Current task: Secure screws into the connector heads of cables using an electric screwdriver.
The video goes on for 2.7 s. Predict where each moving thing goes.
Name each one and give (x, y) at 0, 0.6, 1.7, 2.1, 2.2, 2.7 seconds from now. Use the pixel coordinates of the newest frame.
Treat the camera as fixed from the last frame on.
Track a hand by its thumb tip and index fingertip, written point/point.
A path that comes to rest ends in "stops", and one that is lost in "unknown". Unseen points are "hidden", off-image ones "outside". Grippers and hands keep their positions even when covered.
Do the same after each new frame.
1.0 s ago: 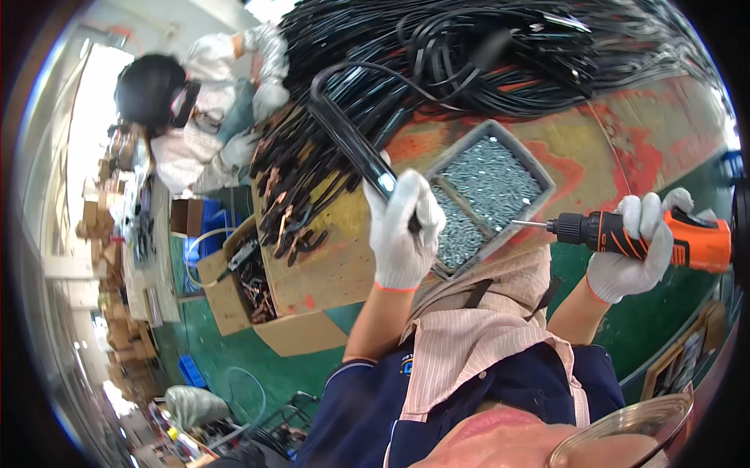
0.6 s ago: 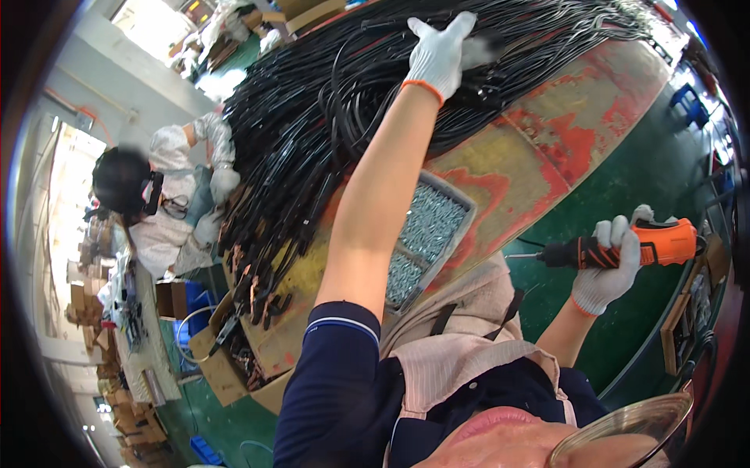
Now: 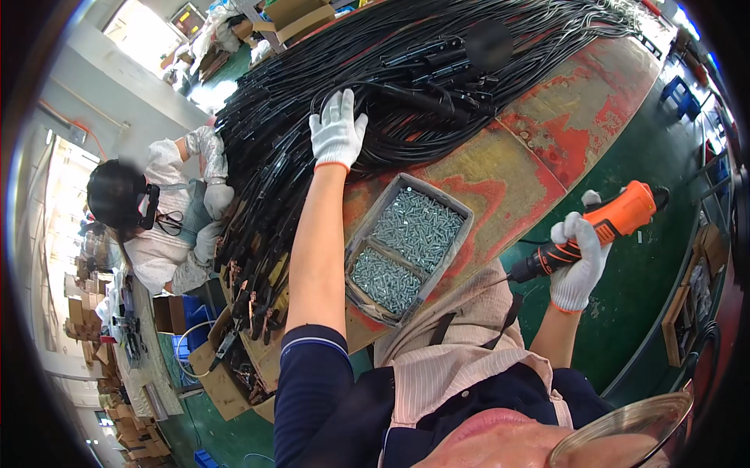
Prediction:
orange electric screwdriver: (592, 232) (381, 211) (364, 226) (364, 226) (364, 226) hidden
black cable with clamp head: hidden (293, 251) (294, 316) (305, 307) (304, 302) (367, 273)
left hand: (367, 118)/(352, 90) (309, 277)/(293, 267) (287, 333)/(275, 323) (288, 304)/(304, 292) (275, 297)/(318, 291) (347, 255)/(312, 233)
right hand: (586, 226)/(613, 195) (387, 212)/(383, 157) (318, 283)/(295, 280) (327, 284)/(299, 274) (317, 277)/(280, 263) (337, 181)/(343, 189)

